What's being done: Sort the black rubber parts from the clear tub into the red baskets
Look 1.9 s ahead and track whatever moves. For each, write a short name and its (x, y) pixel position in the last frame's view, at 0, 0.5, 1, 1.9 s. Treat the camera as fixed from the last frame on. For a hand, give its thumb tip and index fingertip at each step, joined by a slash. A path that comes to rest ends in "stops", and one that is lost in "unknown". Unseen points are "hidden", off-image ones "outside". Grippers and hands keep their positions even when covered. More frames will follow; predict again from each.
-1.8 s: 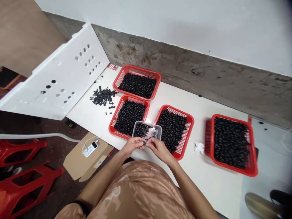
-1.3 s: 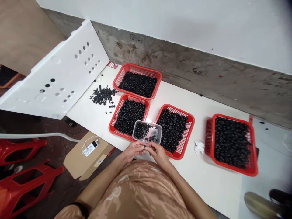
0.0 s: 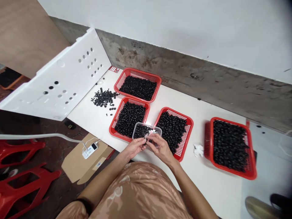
left hand: (146, 140)/(147, 141) (148, 142)/(150, 136) (149, 141)/(149, 134) (151, 143)/(151, 145)

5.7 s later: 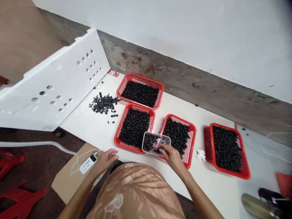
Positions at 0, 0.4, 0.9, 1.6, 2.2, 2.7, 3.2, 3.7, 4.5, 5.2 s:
small black rubber part: hidden hidden hidden hidden (155, 143) (157, 145) (155, 146) (154, 146) (158, 148) (160, 150)
left hand: (118, 156)/(118, 153) (143, 153)/(143, 149) (150, 145)/(154, 143) (145, 145)/(146, 143) (155, 140)/(156, 140) (158, 142)/(157, 145) (157, 144)/(156, 144) (153, 145)/(154, 143) (159, 148)/(159, 149) (159, 150)/(160, 149)
right hand: (161, 148)/(159, 145) (146, 139)/(145, 138) (151, 143)/(148, 148) (162, 141)/(159, 140) (161, 146)/(160, 146) (160, 147)/(158, 145) (159, 150)/(155, 144) (164, 143)/(161, 144) (161, 148)/(158, 145) (165, 150)/(161, 147)

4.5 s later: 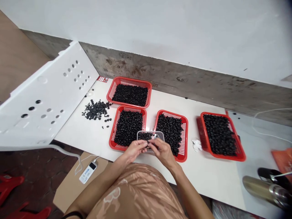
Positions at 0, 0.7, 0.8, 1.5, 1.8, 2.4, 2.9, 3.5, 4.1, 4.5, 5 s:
small black rubber part: (148, 144) (149, 146) (149, 145) (148, 143) (149, 145) (149, 148) (153, 153) hidden hidden hidden hidden
left hand: (148, 144)/(149, 145) (148, 146)/(150, 145) (148, 146)/(150, 142) (148, 145)/(148, 139) (149, 145)/(149, 148) (149, 149)/(149, 154) (153, 153)/(154, 158) (141, 141)/(141, 140) (143, 146)/(143, 144) (143, 147)/(144, 143) (144, 146)/(146, 145)
right hand: (151, 144)/(148, 142) (153, 144)/(150, 143) (153, 145)/(150, 143) (149, 147)/(148, 140) (148, 147)/(147, 140) (147, 150)/(145, 145) (151, 155)/(148, 150) (158, 141)/(155, 141) (147, 143)/(147, 144) (145, 143)/(145, 141) (160, 140)/(158, 141)

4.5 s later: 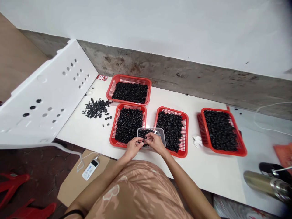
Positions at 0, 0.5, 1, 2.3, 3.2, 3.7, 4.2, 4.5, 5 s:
left hand: (143, 143)/(144, 140) (144, 142)/(146, 141) (144, 143)/(147, 142) (146, 140)/(145, 138) (145, 142)/(144, 136) (146, 143)/(149, 139) (143, 137)/(143, 135) (142, 138)/(142, 137) (146, 139)/(147, 139)
right hand: (145, 140)/(145, 137) (160, 137)/(158, 137) (154, 133)/(153, 134) (150, 141)/(148, 136) (150, 141)/(148, 131) (147, 143)/(146, 134) (151, 138)/(149, 138) (148, 139)/(147, 140) (147, 142)/(144, 140)

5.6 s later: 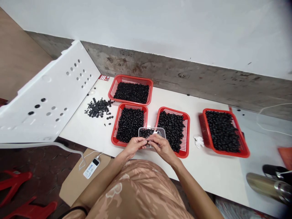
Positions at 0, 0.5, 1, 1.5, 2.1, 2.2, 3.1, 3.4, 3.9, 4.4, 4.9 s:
left hand: (148, 142)/(150, 143) (148, 142)/(149, 141) (147, 142)/(148, 135) (148, 144)/(148, 134) (148, 144)/(148, 136) (148, 143)/(148, 138) (150, 147)/(151, 149) (152, 146)/(153, 149) (149, 145)/(151, 148) (150, 145)/(151, 148) (150, 147)/(150, 152)
right hand: (150, 142)/(145, 140) (151, 142)/(146, 140) (152, 139)/(148, 138) (151, 141)/(146, 140) (148, 147)/(147, 139) (149, 146)/(147, 139) (147, 148)/(145, 142) (149, 148)/(148, 142) (152, 146)/(146, 142) (147, 148)/(147, 141) (147, 149)/(146, 143)

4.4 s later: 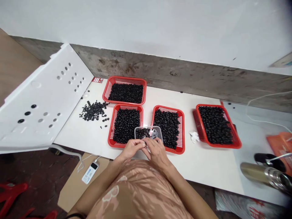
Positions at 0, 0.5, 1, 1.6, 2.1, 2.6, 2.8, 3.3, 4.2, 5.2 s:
left hand: (145, 144)/(146, 147) (145, 146)/(146, 151) (145, 144)/(146, 146) (139, 140)/(139, 138) (141, 138)/(141, 136) (137, 138)/(137, 137) (137, 138)/(137, 138) (138, 138)/(138, 138) (142, 138)/(145, 139) (142, 144)/(149, 139)
right hand: (143, 147)/(142, 140) (143, 148)/(141, 143) (149, 145)/(148, 142) (150, 140)/(148, 140) (144, 139)/(141, 136) (143, 139)/(143, 141) (142, 139)/(144, 140) (144, 139)/(144, 139) (144, 137)/(143, 143) (145, 143)/(147, 149)

